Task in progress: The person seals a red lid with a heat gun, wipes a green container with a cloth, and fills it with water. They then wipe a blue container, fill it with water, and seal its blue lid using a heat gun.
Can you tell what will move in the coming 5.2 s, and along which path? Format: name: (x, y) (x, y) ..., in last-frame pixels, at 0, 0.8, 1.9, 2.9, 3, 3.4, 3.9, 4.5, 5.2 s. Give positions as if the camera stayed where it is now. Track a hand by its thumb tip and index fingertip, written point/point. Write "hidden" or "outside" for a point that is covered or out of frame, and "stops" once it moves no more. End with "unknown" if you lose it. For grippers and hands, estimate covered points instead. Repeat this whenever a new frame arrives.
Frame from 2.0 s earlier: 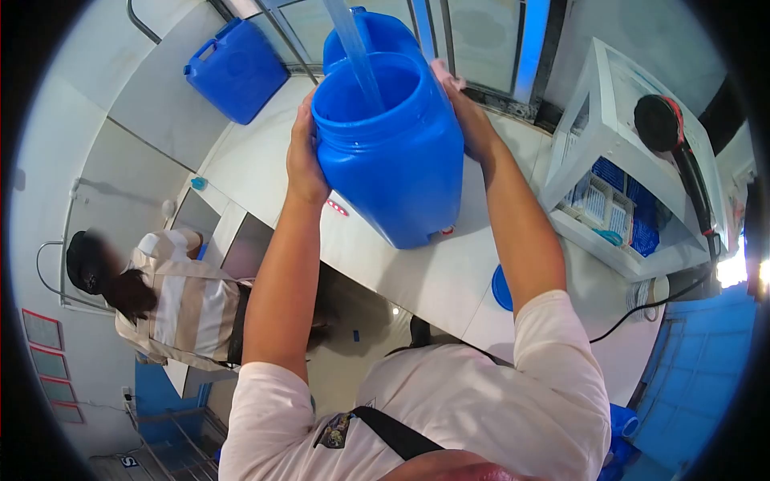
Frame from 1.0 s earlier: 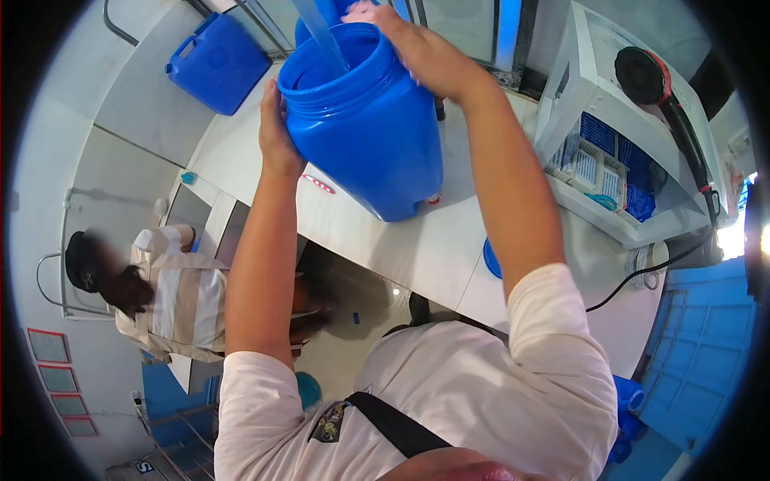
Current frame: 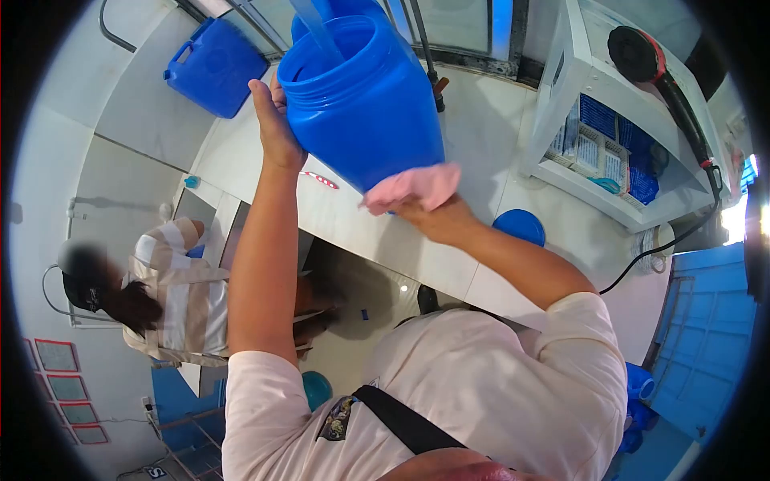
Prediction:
pink cloth: (413, 188) (387, 120) outside (455, 100) (437, 46) (319, 20) (427, 67) (312, 98) (301, 64)
left hand: (242, 82)/(299, 62) (245, 80)/(294, 64) (249, 84)/(294, 57) (257, 83)/(297, 55) (258, 82)/(298, 54) (258, 83)/(296, 58) (272, 66)/(306, 47) (243, 136)/(256, 115) (285, 36)/(314, 23)
right hand: (394, 211)/(378, 194) (356, 181)/(356, 135) (323, 16)/outside (442, 110)/(423, 106) (438, 46)/(408, 45) (325, 22)/(330, 36) (424, 52)/(407, 43) (323, 148)/(313, 141) (349, 78)/(387, 20)

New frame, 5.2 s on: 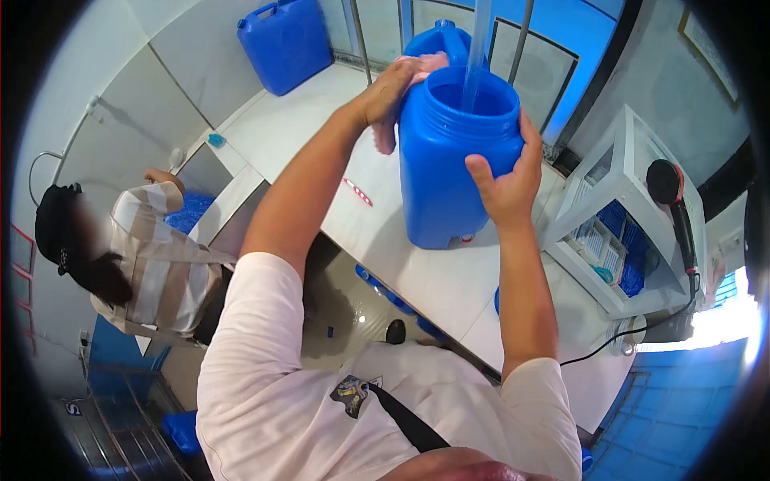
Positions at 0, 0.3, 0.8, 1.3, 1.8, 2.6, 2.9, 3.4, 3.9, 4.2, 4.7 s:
pink cloth: (399, 96) (382, 111) (383, 200) (387, 123) (399, 175) (398, 209) (406, 253) (534, 196) (494, 223) (513, 191) (481, 59)
left hand: (403, 59)/(429, 56) (427, 47)/(456, 65) (368, 184)/(384, 141) (380, 55)/(411, 67) (443, 217)/(418, 131) (443, 219)/(440, 202) (410, 255)/(424, 241) (382, 219)/(370, 158) (427, 196)/(390, 121) unknown
right hand: (467, 159)/(524, 112) (460, 168)/(519, 116) (457, 182)/(521, 125) (461, 186)/(527, 129) (478, 181)/(531, 132) (529, 275)/(507, 270) (474, 292)/(456, 270) (520, 221)/(547, 192) (501, 214)/(488, 199) (528, 178)/(509, 157) (489, 44)/(468, 54)

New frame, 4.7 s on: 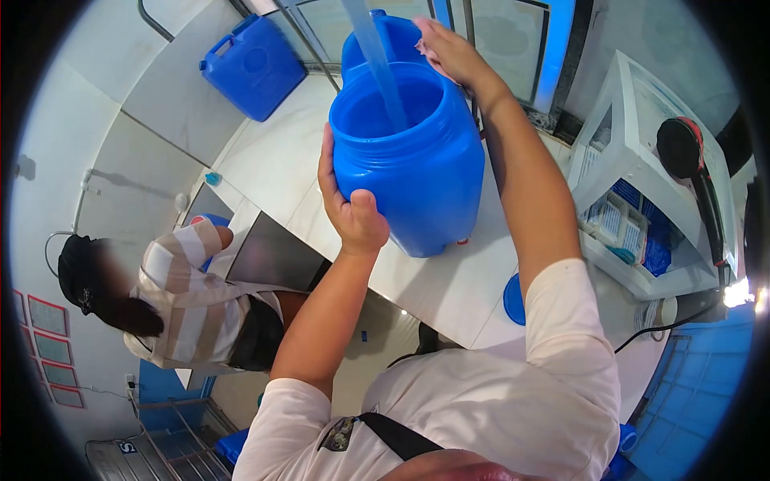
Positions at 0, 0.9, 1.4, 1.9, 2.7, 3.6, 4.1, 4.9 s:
pink cloth: (427, 42) (428, 83) (452, 217) (450, 230) (416, 234) (461, 96) (456, 301) (569, 302)
round blue lid: (516, 298) (516, 298) (516, 298) (516, 298) (516, 298) (516, 298) (516, 298) (538, 304)
left hand: (360, 196)/(328, 131) (355, 193)/(327, 132) (335, 200)/(326, 131) (325, 201)/(324, 134) (326, 194)/(325, 127) (331, 184)/(325, 128) (373, 210)/(324, 166) (527, 329)/(542, 257)
right hand: (429, 26)/(414, 41) (433, 71)/(425, 54) (450, 210)/(478, 174) (451, 208)/(460, 184) (429, 254)/(409, 238) (436, 46)/(411, 51) (479, 286)/(472, 280) (572, 308)/(582, 289)

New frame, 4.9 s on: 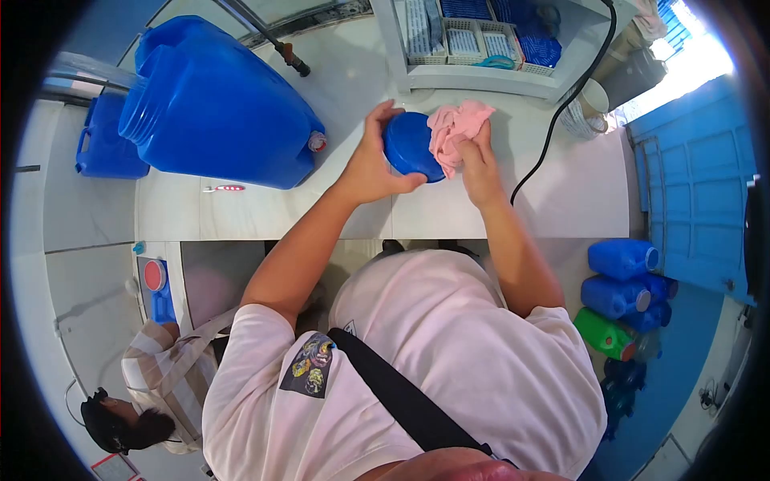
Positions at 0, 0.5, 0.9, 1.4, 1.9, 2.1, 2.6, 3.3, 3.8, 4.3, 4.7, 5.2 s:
pink cloth: (456, 130) (320, 145) (317, 99) (285, 119) (319, 130) (299, 112) (278, 176) (216, 268) (282, 184) (217, 245) (216, 214) (259, 141)
round blue lid: (414, 147) (359, 135) (309, 144) (290, 160) (281, 139) (306, 175) (237, 225) (307, 185) (319, 225) (269, 177) (238, 181) (263, 208)
left hand: (423, 180)/(390, 103) (290, 133)/(336, 102) (247, 131)/(293, 91) (237, 137)/(299, 82) (218, 137)/(271, 72) (244, 143)/(308, 85) (186, 260)/(183, 163) (226, 221)/(255, 145) (244, 185)/(313, 134) (191, 189)/(236, 124) (176, 191)/(212, 120) (189, 199)/(227, 136)
right hand: (461, 131)/(464, 110) (349, 172)/(332, 157) (343, 142)/(315, 124) (308, 163)/(270, 152) (332, 186)/(303, 164) (319, 154)/(291, 117) (294, 213)/(283, 165) (274, 297)/(220, 275) (283, 184)/(286, 158) (279, 268)/(231, 261) (289, 246)/(230, 237) (289, 177)/(253, 157)

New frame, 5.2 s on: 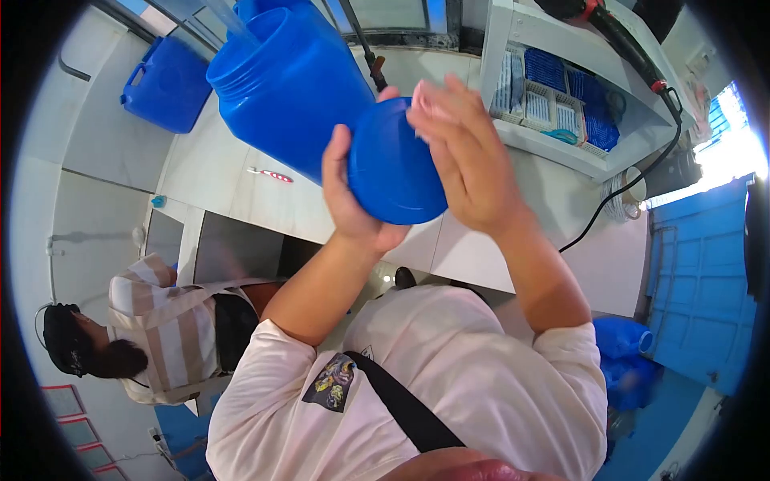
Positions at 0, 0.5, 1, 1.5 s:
pink cloth: (425, 106) (404, 89) (408, 94) (410, 97)
round blue lid: (399, 161) (411, 159) (357, 211) (378, 189)
left hand: (326, 125)/(385, 92) (357, 123)/(401, 104) (318, 190)/(354, 170) (340, 167)/(372, 152)
right hand: (433, 145)/(417, 114) (424, 92)/(411, 73) (387, 72)/(383, 61) (405, 79)/(401, 76)

